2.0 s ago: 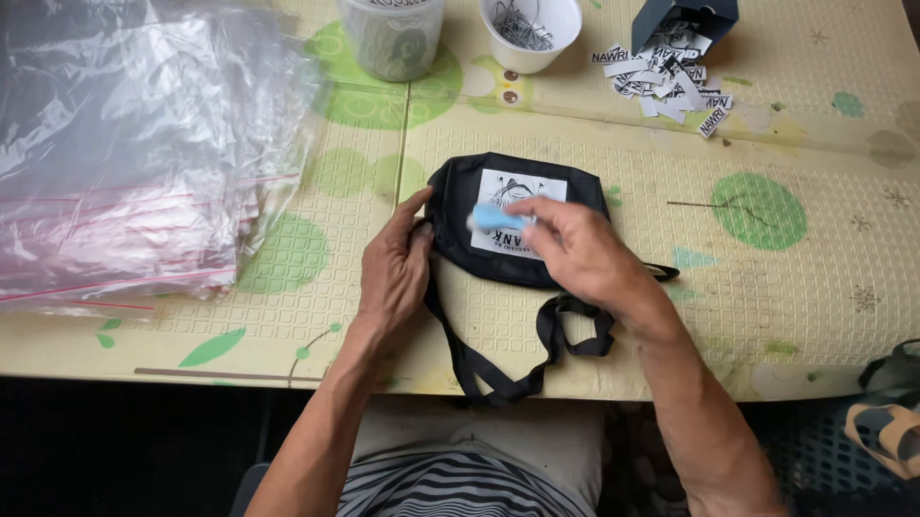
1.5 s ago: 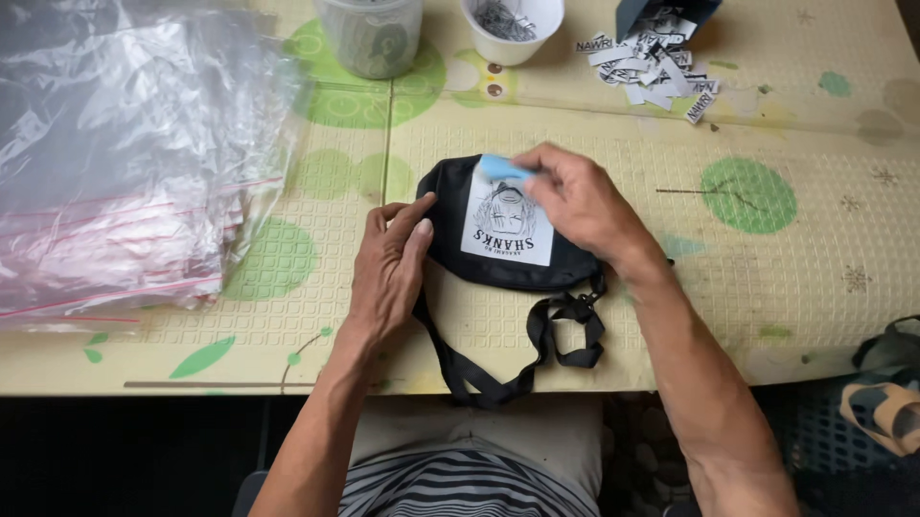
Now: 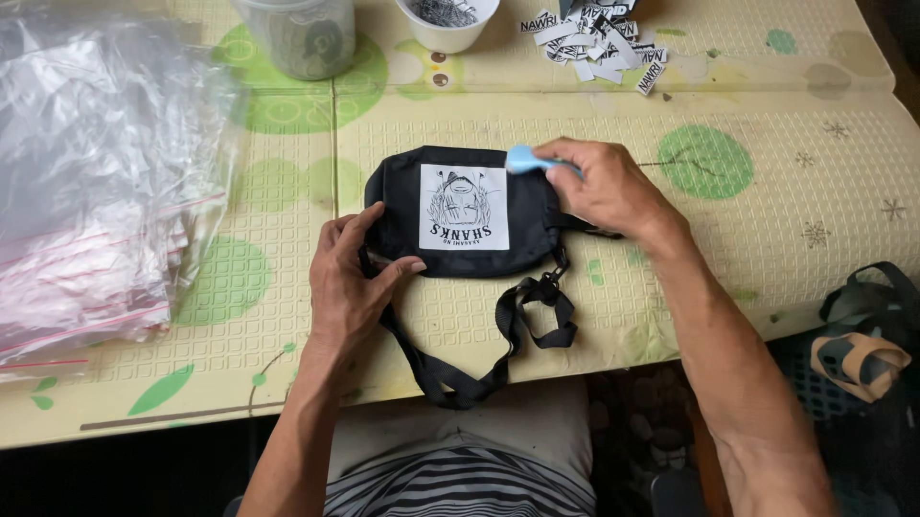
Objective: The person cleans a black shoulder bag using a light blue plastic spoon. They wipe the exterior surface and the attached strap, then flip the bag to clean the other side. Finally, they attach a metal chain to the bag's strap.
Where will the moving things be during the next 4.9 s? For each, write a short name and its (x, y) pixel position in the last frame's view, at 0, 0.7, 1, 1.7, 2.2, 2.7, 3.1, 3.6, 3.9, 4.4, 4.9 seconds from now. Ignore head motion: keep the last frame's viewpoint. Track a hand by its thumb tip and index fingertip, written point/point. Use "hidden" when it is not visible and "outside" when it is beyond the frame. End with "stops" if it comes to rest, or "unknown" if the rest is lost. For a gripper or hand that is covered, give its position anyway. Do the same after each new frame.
light blue spoon-shaped brush: (546, 164) (556, 239) (568, 245) (504, 261) (584, 291) (417, 264) (541, 259) (434, 223) (483, 142) (487, 141) (494, 136)
left hand: (423, 263)/(378, 205) (423, 261)/(377, 205) (425, 262)/(380, 205) (418, 265)/(382, 212) (423, 248)/(406, 248) (412, 217)/(391, 239) (417, 230)/(400, 240) (404, 234)/(373, 206) (410, 200)/(377, 151) (420, 173)/(415, 159) (423, 168)/(430, 155)
right hand: (551, 181)/(529, 167) (573, 242)/(544, 244) (586, 246)/(559, 248) (518, 278)/(496, 266) (593, 321)/(586, 274) (433, 291)/(414, 262) (552, 296)/(548, 251) (447, 239)/(423, 221) (491, 164)/(481, 133) (496, 159)/(487, 130) (499, 156)/(492, 125)

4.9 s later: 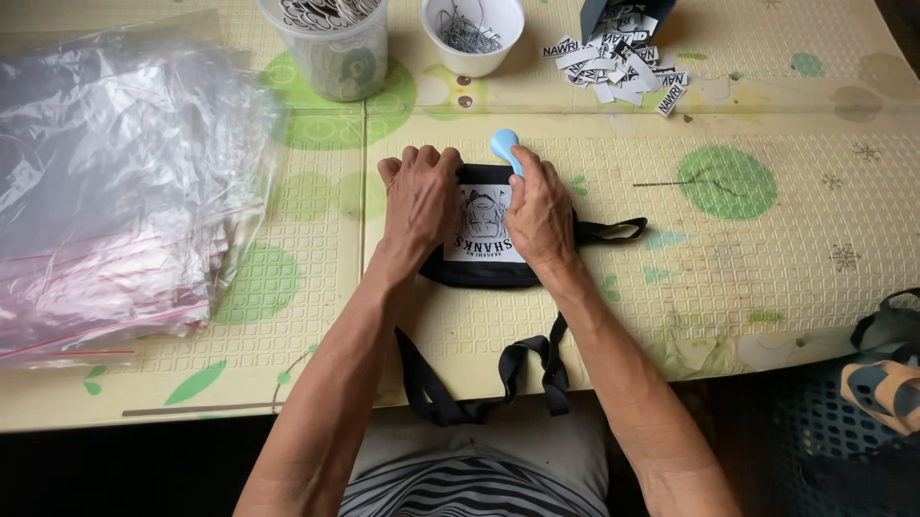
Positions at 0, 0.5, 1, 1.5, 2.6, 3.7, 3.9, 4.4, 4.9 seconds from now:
light blue spoon-shaped brush: (513, 157) (509, 159) (505, 161) (443, 180) (522, 169) (568, 198) (630, 217) (608, 242) (513, 290)
left hand: (446, 185)/(453, 173) (429, 196)/(422, 190) (431, 237)/(442, 227) (440, 242)/(437, 227) (435, 235)/(424, 211) (531, 199)/(515, 186) (531, 203)/(515, 185) (534, 200)/(514, 184) (538, 195)/(545, 193)
right hand: (518, 176)/(512, 147) (516, 178)/(509, 150) (511, 177)/(503, 151) (462, 191)/(441, 181) (533, 188)/(517, 175) (581, 215)/(564, 203) (643, 230)/(622, 225) (625, 257)/(602, 258) (530, 317)/(502, 299)

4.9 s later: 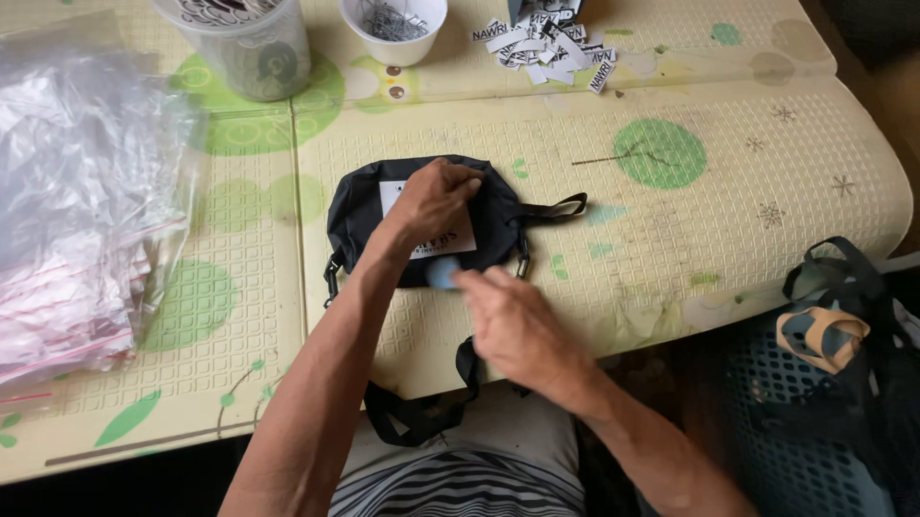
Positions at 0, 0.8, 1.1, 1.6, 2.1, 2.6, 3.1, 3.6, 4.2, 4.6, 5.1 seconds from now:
light blue spoon-shaped brush: (456, 279) (421, 281) (413, 335) (504, 269) (428, 299) (560, 306) (550, 318) (539, 281) (565, 268) (561, 262) (536, 248)
left hand: (476, 181)/(485, 178) (471, 154)/(478, 185) (473, 288)/(471, 227) (455, 227)/(460, 227) (454, 226)/(461, 223) (490, 263)/(466, 238) (492, 262)/(474, 237) (494, 268)/(496, 259) (507, 287)/(500, 272) (492, 265)/(488, 266) (495, 260)/(489, 260)
right hand: (474, 304)/(446, 289) (439, 310)/(413, 293) (433, 352)/(409, 325) (510, 290)/(504, 259) (450, 319)/(427, 295) (574, 320)/(552, 304) (560, 333)/(543, 314) (555, 299)/(537, 282) (565, 275)/(554, 248) (565, 276)/(556, 249) (546, 266)/(531, 242)

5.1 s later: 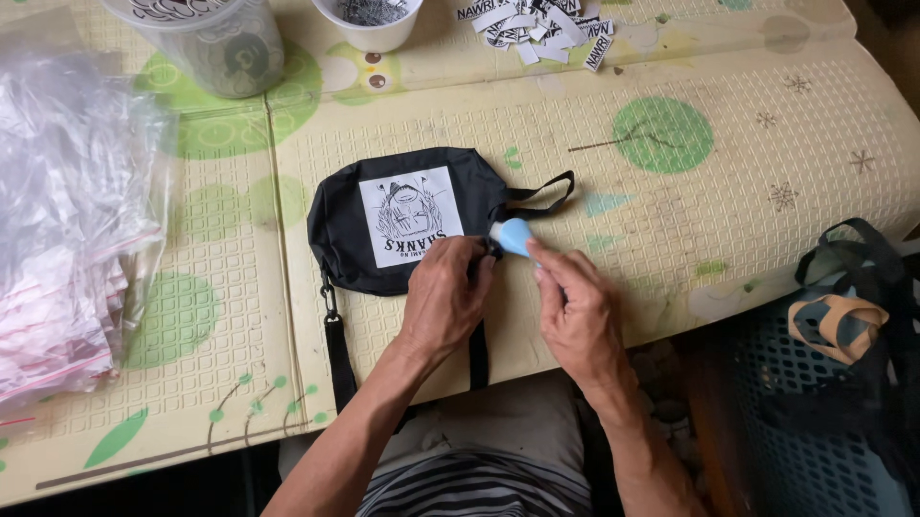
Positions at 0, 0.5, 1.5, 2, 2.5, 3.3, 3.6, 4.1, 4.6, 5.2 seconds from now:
light blue spoon-shaped brush: (529, 248) (528, 261) (525, 248) (567, 291) (571, 295) (543, 304) (553, 311) (328, 317) (324, 285) (331, 248)
left hand: (488, 261)/(482, 260) (492, 282)/(485, 267) (476, 247)/(479, 253) (514, 295)/(504, 290) (532, 299)/(493, 290) (496, 300)/(491, 297) (490, 327)/(454, 294) (313, 322)/(286, 296) (315, 319)/(272, 301) (325, 327)/(332, 323)
right hand: (540, 268)/(524, 242) (535, 274)/(521, 250) (545, 274)/(526, 250) (568, 301)/(554, 271) (576, 312)/(568, 281) (562, 325)/(543, 298) (563, 331)/(550, 296) (355, 331)/(320, 319) (355, 306)/(320, 293) (359, 267)/(327, 252)

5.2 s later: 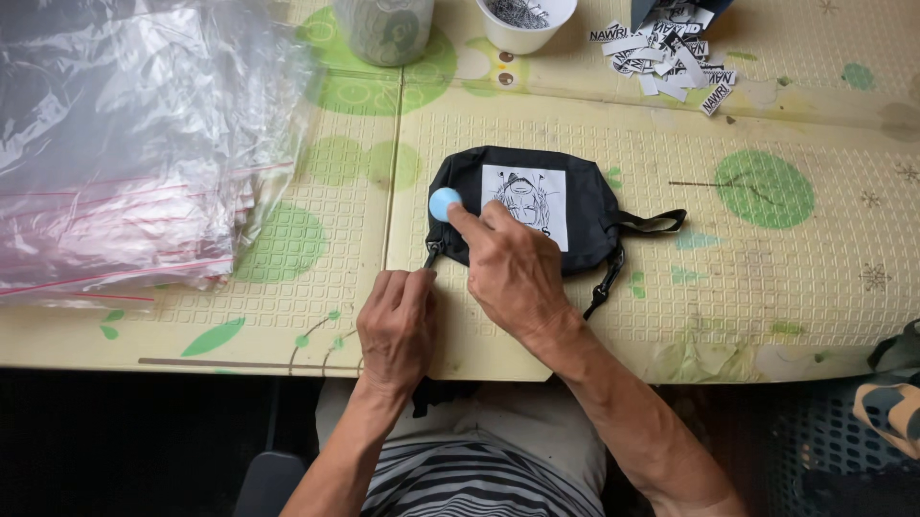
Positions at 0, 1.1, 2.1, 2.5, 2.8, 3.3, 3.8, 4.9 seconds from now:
light blue spoon-shaped brush: (454, 213) (452, 259) (459, 249) (450, 255) (513, 291) (709, 267) (726, 257) (737, 265)
left hand: (421, 284)/(429, 283) (418, 287)/(409, 282) (419, 244)/(429, 227) (413, 243)/(419, 229) (422, 245)/(424, 217) (467, 263)/(450, 205) (484, 238)/(476, 238) (454, 230)/(454, 219)
right hand: (475, 235)/(449, 215) (472, 279)/(446, 259) (476, 276)/(459, 248) (468, 277)/(448, 251) (533, 310)/(511, 288) (710, 278)/(718, 259) (717, 270)/(733, 249) (582, 249)/(593, 222)

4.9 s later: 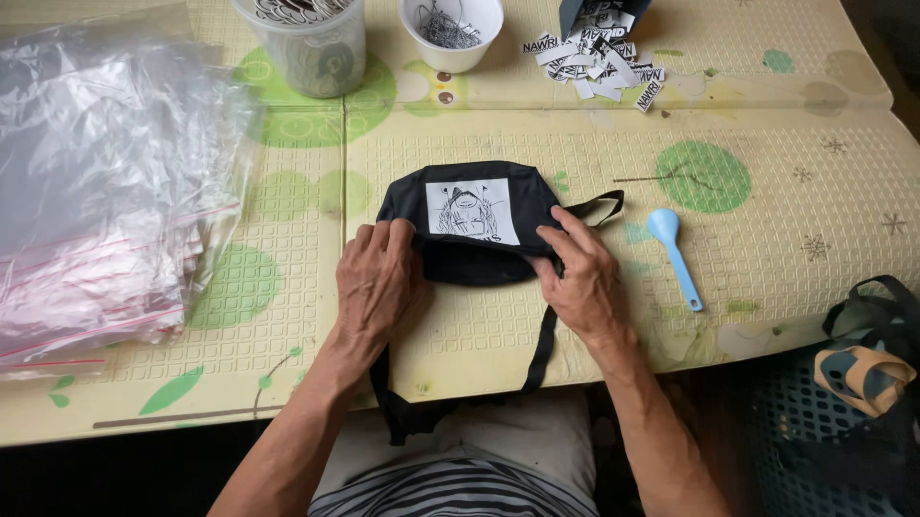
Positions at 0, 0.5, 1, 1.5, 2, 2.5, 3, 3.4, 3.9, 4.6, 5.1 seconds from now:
black shoulder bag with white patch: (470, 224) (471, 216) (473, 219) (474, 221) (473, 218) (473, 220) (472, 220) (472, 221) (468, 218) (465, 207) (460, 206)
left hand: (408, 253)/(405, 242) (409, 261)/(411, 241) (410, 259)/(422, 249) (425, 252)/(420, 230) (380, 212)/(410, 213) (371, 216)/(408, 207) (375, 218)/(409, 208) (398, 228)/(411, 216) (437, 267)/(416, 224) (489, 251)/(486, 247) (484, 246)/(481, 238)
right hand: (535, 257)/(541, 230) (558, 218)/(566, 185) (555, 244)/(581, 207) (482, 289)/(488, 283) (398, 282)/(410, 270) (409, 277)/(401, 272) (412, 278)/(405, 279) (462, 298)/(459, 300) (511, 291)/(514, 291) (532, 260)/(536, 255) (521, 234)/(551, 214)

